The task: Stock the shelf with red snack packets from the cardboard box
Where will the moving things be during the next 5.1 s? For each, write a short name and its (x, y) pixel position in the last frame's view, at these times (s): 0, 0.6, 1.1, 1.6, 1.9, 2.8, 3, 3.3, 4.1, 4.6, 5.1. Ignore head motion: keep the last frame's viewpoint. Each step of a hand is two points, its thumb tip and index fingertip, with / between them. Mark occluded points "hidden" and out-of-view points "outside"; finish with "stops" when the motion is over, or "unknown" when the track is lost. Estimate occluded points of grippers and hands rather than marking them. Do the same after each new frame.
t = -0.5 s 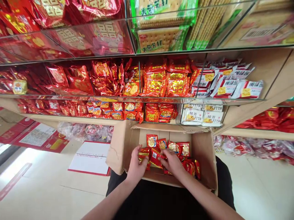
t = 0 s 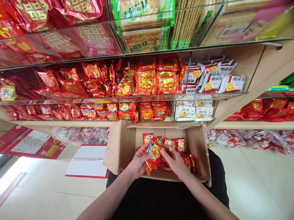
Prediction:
red snack packet with blue logo: (155, 150) (174, 119) (159, 113) stops
red snack packet with gold emblem: (149, 164) (149, 165) (146, 168) (146, 165) (147, 155) (152, 149) (149, 141) (149, 142) (158, 125) hidden hidden
left hand: (152, 154)/(151, 143) (148, 154)/(148, 151) (144, 158)/(145, 155) (143, 168)/(145, 154) (143, 154)/(143, 146) (148, 147)/(146, 148) (147, 144)/(143, 145) (146, 146)/(144, 147) (133, 144)/(132, 138) (122, 150)/(118, 139) (122, 151)/(118, 140)
right hand: (163, 151)/(161, 146) (172, 126)/(174, 120) (163, 112)/(160, 109) (162, 114)/(161, 106) (160, 134)/(158, 133) (158, 148)/(158, 145) (157, 150)/(161, 136) (155, 150)/(154, 150) (163, 133)/(164, 130) (152, 109)/(149, 105) (149, 105)/(148, 106)

